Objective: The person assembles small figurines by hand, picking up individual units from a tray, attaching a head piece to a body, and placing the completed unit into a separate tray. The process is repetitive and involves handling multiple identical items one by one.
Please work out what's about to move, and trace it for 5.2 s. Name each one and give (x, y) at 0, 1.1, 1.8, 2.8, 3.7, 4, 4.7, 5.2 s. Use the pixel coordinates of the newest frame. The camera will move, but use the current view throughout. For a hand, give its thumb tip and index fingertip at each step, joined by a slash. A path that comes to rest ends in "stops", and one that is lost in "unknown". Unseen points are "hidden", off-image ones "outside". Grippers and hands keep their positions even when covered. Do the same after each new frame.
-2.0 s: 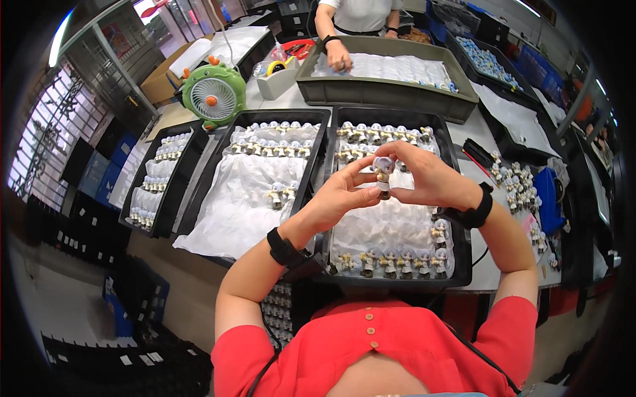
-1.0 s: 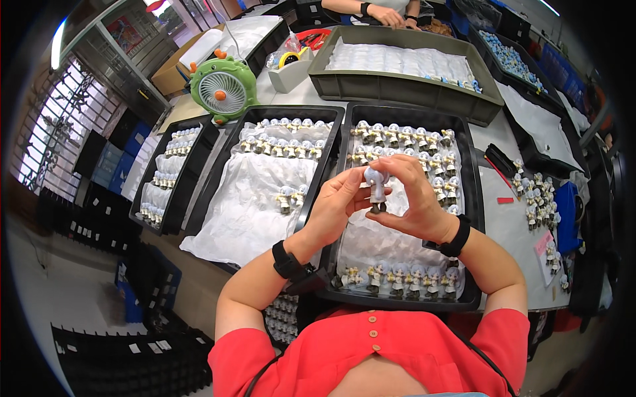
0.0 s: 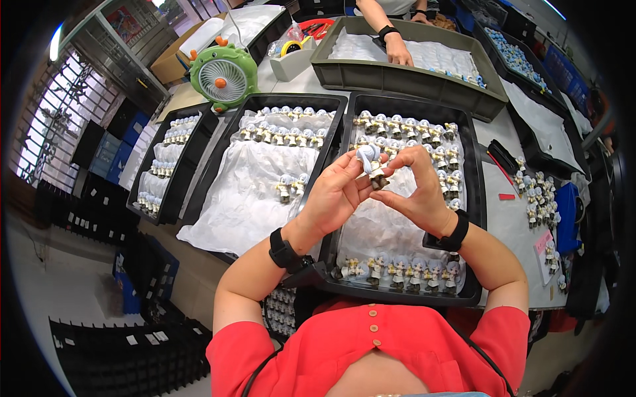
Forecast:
white figurine with pale blue hair: (373, 166) (351, 166) (271, 181) (268, 186) stops
white figurine with pale blue hair: (454, 258) (454, 258) (454, 258) (454, 258) (377, 175) (376, 167) (373, 163) (380, 169)
left hand: (354, 155)/(375, 149) (347, 166)/(352, 142) (273, 185)/(269, 173) (394, 216)/(405, 183) (375, 171)/(370, 141) (369, 172)/(363, 147) (376, 181)/(364, 138) (381, 181)/(377, 153)
right hand: (377, 195)/(391, 166) (380, 192)/(382, 153) (444, 211)/(443, 192) (429, 213)/(424, 198) (389, 187)/(379, 143) (387, 186)/(384, 149) (392, 177)/(388, 153) (394, 169)/(392, 153)

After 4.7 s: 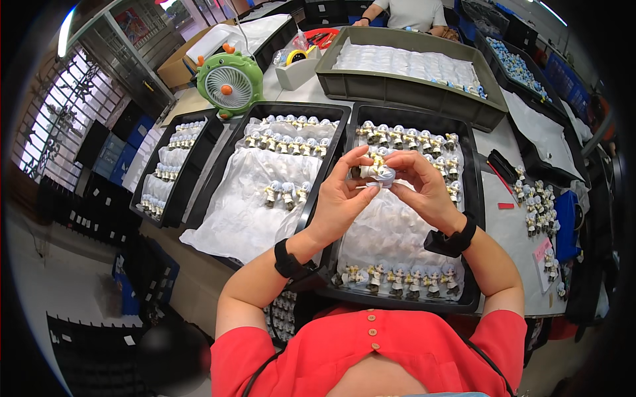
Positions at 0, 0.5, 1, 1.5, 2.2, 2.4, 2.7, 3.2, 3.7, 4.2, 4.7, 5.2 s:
white figurine with pale blue hair: (375, 172) (380, 177) (382, 186) (382, 196) (379, 198) (381, 195) (378, 195) (374, 190) (382, 202) stops
red-handled paintbrush: (502, 181) (502, 181) (502, 181) (502, 181) (502, 181) (502, 181) (502, 181) (502, 181) (502, 181) (498, 179) (497, 188) (522, 164)
left hand: (377, 190)/(366, 148) (382, 189)/(379, 162) (378, 183)/(383, 170) (378, 184)/(388, 194) (368, 170)/(393, 186) (365, 171)/(394, 192) (362, 169)/(394, 189) (356, 168)/(388, 184) (366, 180)/(389, 195) (372, 184)/(390, 198) (377, 185)/(398, 191) (377, 184)/(397, 192)
right hand: (393, 186)/(389, 163) (395, 178)/(393, 163) (395, 175)/(392, 165) (394, 177)/(393, 183) (397, 182)/(388, 187) (414, 163)/(402, 168) (420, 159)/(404, 160) (404, 168)/(395, 162) (506, 173)/(505, 172) (507, 190)/(507, 184) (509, 200)/(508, 193) (499, 161)/(499, 154)

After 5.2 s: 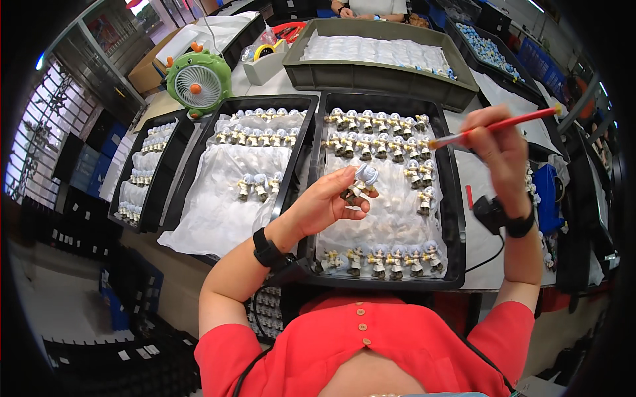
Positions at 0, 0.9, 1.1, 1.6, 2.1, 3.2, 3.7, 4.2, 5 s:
white figurine with pale blue hair: (360, 184) (354, 177) (354, 176) (354, 177) (353, 179) (346, 172) (329, 162) (343, 162) (342, 160)
red-handled paintbrush: (494, 127) (421, 152) (434, 162) (416, 171) (421, 172) (472, 196) stops
left hand: (349, 166)/(371, 174) (345, 161)/(368, 166) (345, 159)/(369, 168) (345, 160)/(367, 170) (343, 159)/(368, 171) (344, 157)/(365, 153) (327, 148)/(351, 140) (331, 153)/(356, 146) (329, 146)/(356, 147)
right hand: (472, 133)/(471, 126) (388, 160)/(396, 153) (397, 160)/(407, 156) (382, 169)/(392, 166) (390, 168)/(398, 167) (472, 165)/(473, 149) (345, 189)/(348, 124) (351, 194)/(356, 124) (350, 193)/(357, 120)

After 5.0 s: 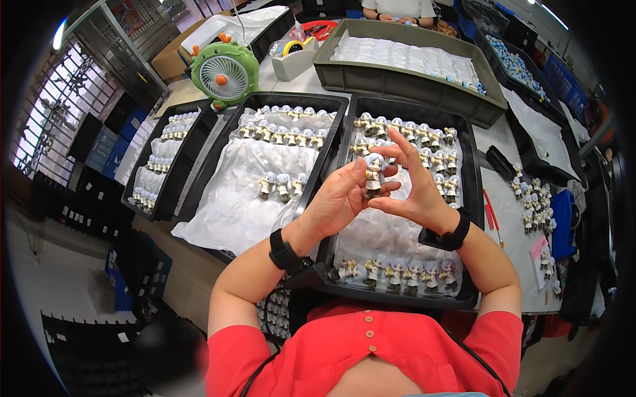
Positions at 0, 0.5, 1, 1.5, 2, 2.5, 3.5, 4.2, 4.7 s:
white figurine with pale blue hair: (374, 174) (373, 173) (375, 166) (373, 163) (288, 145) (261, 180) (255, 182) stops
white figurine with pale blue hair: hidden hidden hidden hidden hidden hidden (443, 216) (363, 167) (367, 163)
left hand: (358, 155)/(385, 156) (354, 152)/(385, 156) (357, 155)/(372, 148) (378, 173)/(369, 147) (300, 148)/(294, 135) (265, 175)/(261, 169) (388, 201)/(397, 183) (374, 174)/(371, 145) (374, 183)/(367, 142)
right hand: (374, 204)/(389, 130) (372, 205)/(385, 131) (375, 194)/(382, 129) (375, 192)/(378, 139) (378, 187)/(377, 145) (377, 187)/(372, 151) (443, 229)/(442, 199) (367, 193)/(362, 139) (370, 190)/(377, 130)

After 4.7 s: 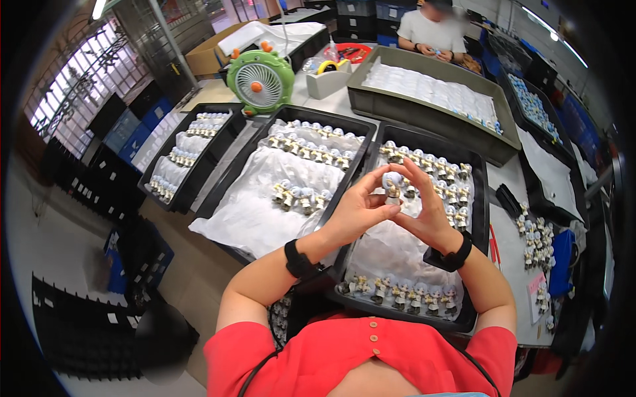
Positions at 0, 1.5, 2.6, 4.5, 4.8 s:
white figurine with pale blue hair: (393, 188) (395, 201) (388, 183) (269, 186) (269, 186)
left hand: (395, 207)/(393, 168) (386, 188)/(405, 195) (373, 174)/(389, 170) (359, 173)/(363, 154) (394, 210)/(398, 198)
right hand: (390, 213)/(405, 159) (386, 222)/(406, 165) (394, 205)/(407, 195) (429, 179)/(430, 175) (453, 228)/(447, 206)

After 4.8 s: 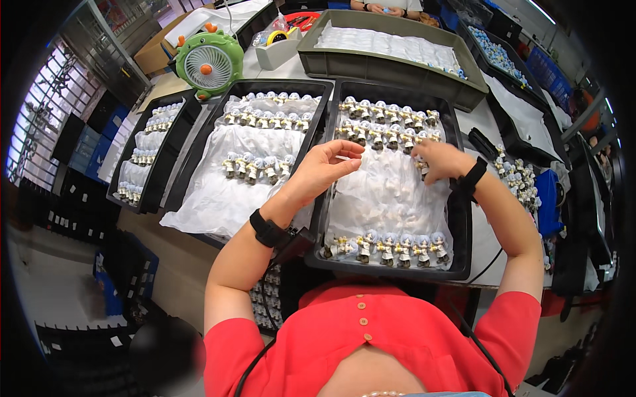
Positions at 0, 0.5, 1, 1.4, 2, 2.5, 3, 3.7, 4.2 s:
white figurine with pale blue hair: (422, 165) (359, 135) (352, 144) (351, 146) (354, 150) (356, 148) (354, 147) (355, 146) (350, 145)
left hand: (362, 162)/(364, 150) (366, 159)/(356, 117) (352, 145)/(347, 125) (339, 137)/(354, 125) (345, 141)/(360, 133) (340, 138)/(360, 127) (344, 139)/(360, 126) (356, 157)/(359, 124) (336, 135)/(358, 125)
right hand: (429, 176)/(419, 155) (372, 162)/(358, 97) (355, 168)/(358, 109) (354, 173)/(364, 106) (353, 173)/(363, 110) (350, 182)/(367, 103) (352, 179)/(365, 105) (352, 170)/(357, 113) (351, 178)/(350, 124)

